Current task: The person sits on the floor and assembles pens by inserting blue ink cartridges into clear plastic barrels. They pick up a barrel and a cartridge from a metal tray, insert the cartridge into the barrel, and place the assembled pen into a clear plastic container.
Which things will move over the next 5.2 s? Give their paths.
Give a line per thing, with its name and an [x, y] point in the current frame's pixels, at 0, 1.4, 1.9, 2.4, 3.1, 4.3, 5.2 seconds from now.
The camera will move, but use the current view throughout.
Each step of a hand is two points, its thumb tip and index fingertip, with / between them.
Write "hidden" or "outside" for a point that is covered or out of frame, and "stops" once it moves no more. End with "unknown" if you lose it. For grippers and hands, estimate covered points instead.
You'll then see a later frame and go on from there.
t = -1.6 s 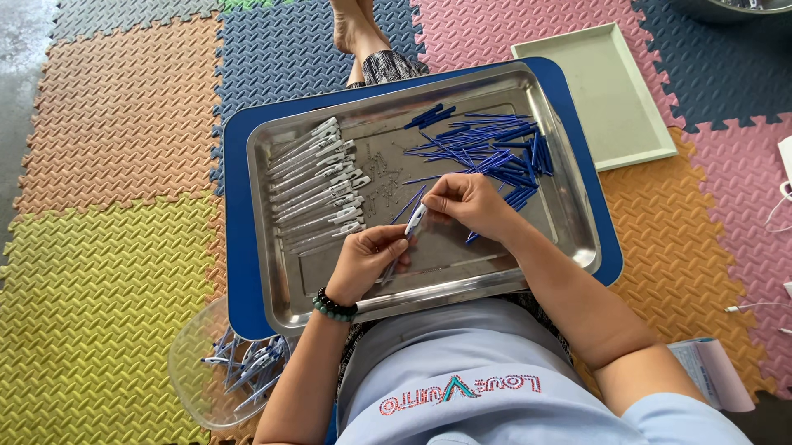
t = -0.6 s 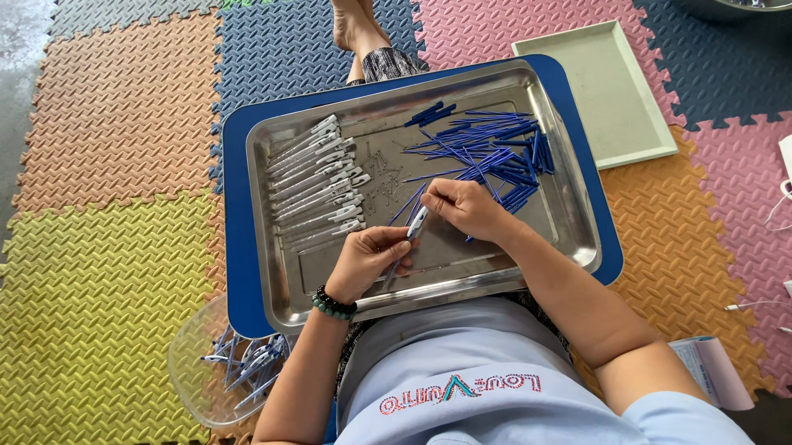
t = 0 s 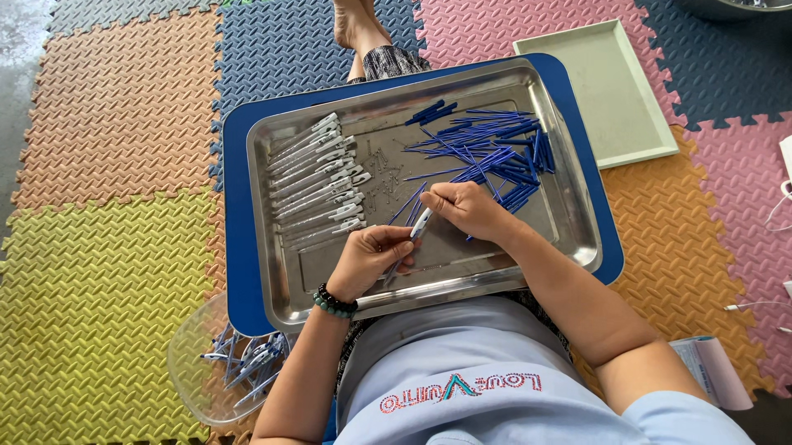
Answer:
clear plastic container: [228, 362] [228, 362] [229, 353] [206, 335] [209, 320] stops
clear pen barrel with white clip: [328, 235] [328, 235] [328, 235] [328, 235] [328, 235] [406, 247] [392, 237]
left hand: [412, 247]/[414, 232] [152, 295]/[162, 273] [169, 350]/[166, 348] [165, 373]/[153, 365] [157, 317]/[115, 311] [407, 235]/[410, 220] [387, 223]/[394, 210]
right hand: [426, 193]/[434, 215] [429, 272]/[427, 263] [427, 272]/[422, 265] [426, 270]/[425, 263] [424, 264]/[422, 257] [416, 202]/[420, 191] [417, 203]/[411, 199]

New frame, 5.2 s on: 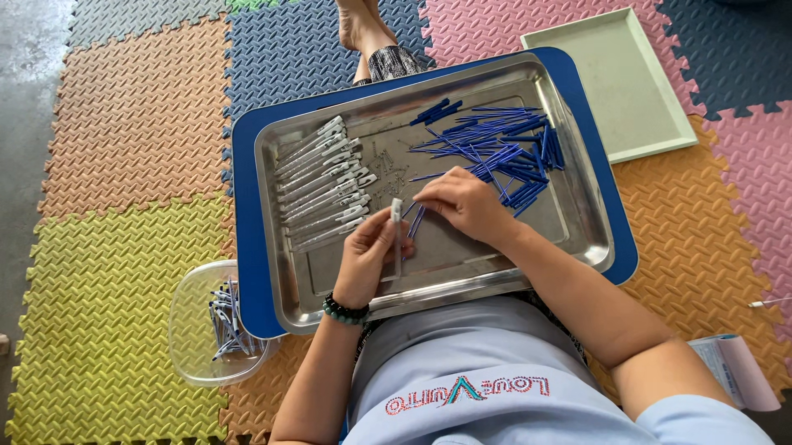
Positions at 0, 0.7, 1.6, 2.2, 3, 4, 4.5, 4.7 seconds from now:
thin blue ink cartridge: [417, 219] [421, 195] hidden hidden hidden hidden hidden hidden
short blue pen plunger: hidden hidden hidden [466, 223] [423, 194] [423, 199] [427, 193] hidden
left hand: [392, 224]/[399, 210] [390, 223]/[396, 211] [408, 232]/[415, 218] [398, 231]/[379, 190] [408, 239]/[409, 214] [405, 235]/[409, 220] stops
right hand: [422, 203]/[416, 199] [432, 188]/[432, 184] [443, 182]/[431, 176] [471, 222]/[473, 217] [428, 178]/[427, 163] [425, 188]/[424, 188] [429, 182]/[429, 189] [427, 186]/[430, 192]

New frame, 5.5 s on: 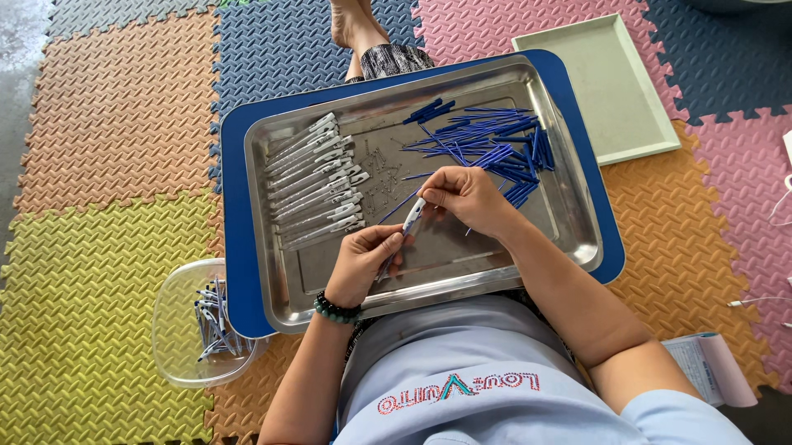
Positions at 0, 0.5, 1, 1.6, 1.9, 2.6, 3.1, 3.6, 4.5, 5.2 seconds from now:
clear pen barrel with white clip: [400, 239] [400, 239] [404, 240] [263, 246] [162, 317] hidden hidden hidden hidden hidden
clear pen barrel with white clip: [325, 235] [325, 235] [325, 235] [325, 235] [325, 235] [326, 234] [351, 231] [392, 236] [379, 230] [397, 245]
thin blue ink cartridge: [413, 221] [413, 221] [413, 221] [413, 221] [413, 221] [413, 221] [413, 221] [413, 221] [410, 224] [439, 156]
left hand: [402, 235]/[406, 227] [405, 237]/[408, 226] [407, 241]/[408, 230] [270, 237]/[267, 220] [163, 327]/[162, 320] [325, 240]/[327, 225] [356, 231]/[356, 219] [395, 235]/[395, 222] [376, 226]/[380, 212] [398, 241]/[404, 227]
right hand: [423, 191]/[420, 197] [422, 187]/[424, 201] [423, 185]/[432, 208] [460, 158]/[462, 159] [444, 184]/[444, 179] [374, 223]/[381, 224] [388, 193]/[382, 184] [403, 191]/[397, 181] [421, 207]/[423, 207] [430, 183]/[430, 180]

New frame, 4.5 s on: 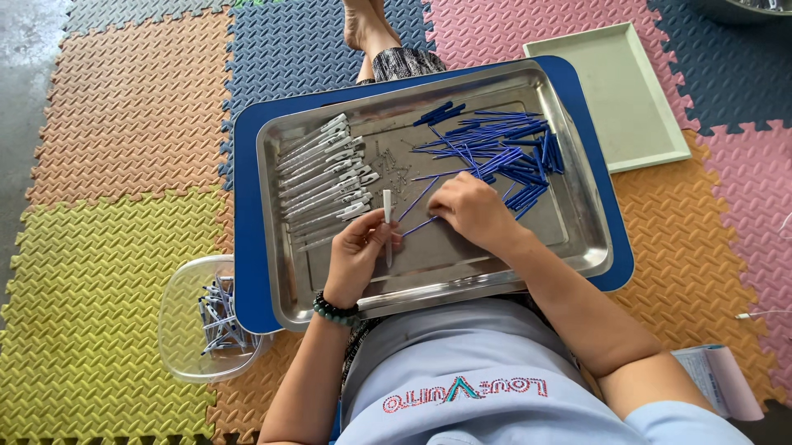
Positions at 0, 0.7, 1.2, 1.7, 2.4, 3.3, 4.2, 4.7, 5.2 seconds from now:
clear pen barrel with white clip: [389, 230] [406, 245] [402, 244] [397, 235] [408, 246] [407, 249] [407, 252] [407, 253] [255, 239]
thin blue ink cartridge: [423, 224] [453, 156] [424, 192] hidden hidden hidden hidden hidden hidden
short blue pen plunger: hidden hidden hidden [465, 188] [427, 206] [437, 203] hidden hidden hidden
left hand: [385, 226]/[389, 212] [406, 241]/[412, 228] [403, 239]/[410, 226] [393, 231]/[401, 216] [409, 244]/[416, 231] [411, 247]/[418, 233] [412, 248]/[418, 237] [412, 248]/[419, 238] [249, 244]/[251, 232]
right hand: [430, 209]/[432, 208] [440, 185]/[440, 181] [440, 192]/[433, 177] [467, 193]/[473, 188] [431, 201]/[430, 202] [443, 191]/[439, 186] [431, 211]/[428, 211] [431, 212]/[429, 216] [427, 211]/[424, 204]

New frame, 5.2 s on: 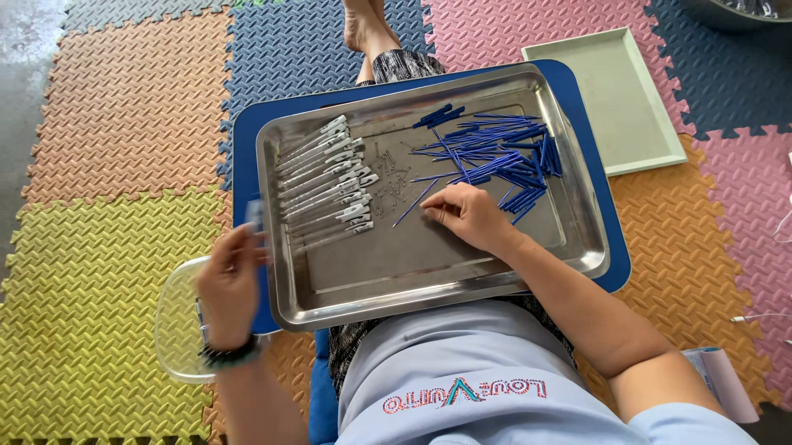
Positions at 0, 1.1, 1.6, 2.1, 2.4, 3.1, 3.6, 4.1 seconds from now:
clear pen barrel with white clip: [335, 237] [367, 221] [404, 233] [403, 231] [400, 230] [400, 231] [405, 239] [395, 221]
thin blue ink cartridge: hidden hidden hidden hidden hidden [438, 176] [427, 192] hidden
left hand: [248, 243]/[250, 231] [378, 227]/[377, 203] [412, 233]/[405, 191] [411, 229]/[404, 193] [406, 223]/[396, 186] [406, 220]/[400, 189] [414, 232]/[414, 202] [400, 219]/[395, 188]
right hand: [426, 211]/[423, 205] [416, 177]/[411, 170] [412, 184]/[413, 175] [410, 189]/[407, 187] [458, 184]/[471, 170] [447, 171]/[441, 171] [438, 167]/[422, 168] [455, 213]/[457, 200]

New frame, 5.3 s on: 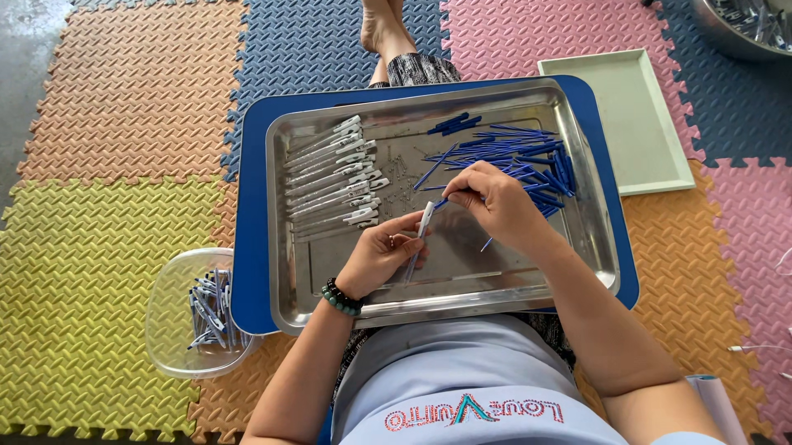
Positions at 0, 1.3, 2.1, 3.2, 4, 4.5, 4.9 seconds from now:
clear pen barrel with white clip: [418, 240] [420, 245] [420, 247] [217, 269] hidden hidden hidden
clear pen barrel with white clip: [337, 229] [337, 229] [337, 229] [337, 229] [381, 226] [412, 240] [412, 244]
left hand: [425, 242]/[427, 212] [424, 248]/[428, 223] [425, 247]/[429, 228] [231, 254]/[224, 239] [383, 224]/[385, 210] [411, 236]/[417, 222] [412, 237]/[419, 223]
right hand: [451, 196]/[448, 196] [440, 196]/[437, 196] [436, 204]/[433, 206] [395, 231]/[401, 228] [428, 196]/[430, 188] [432, 192]/[436, 187] [426, 198]/[428, 198]

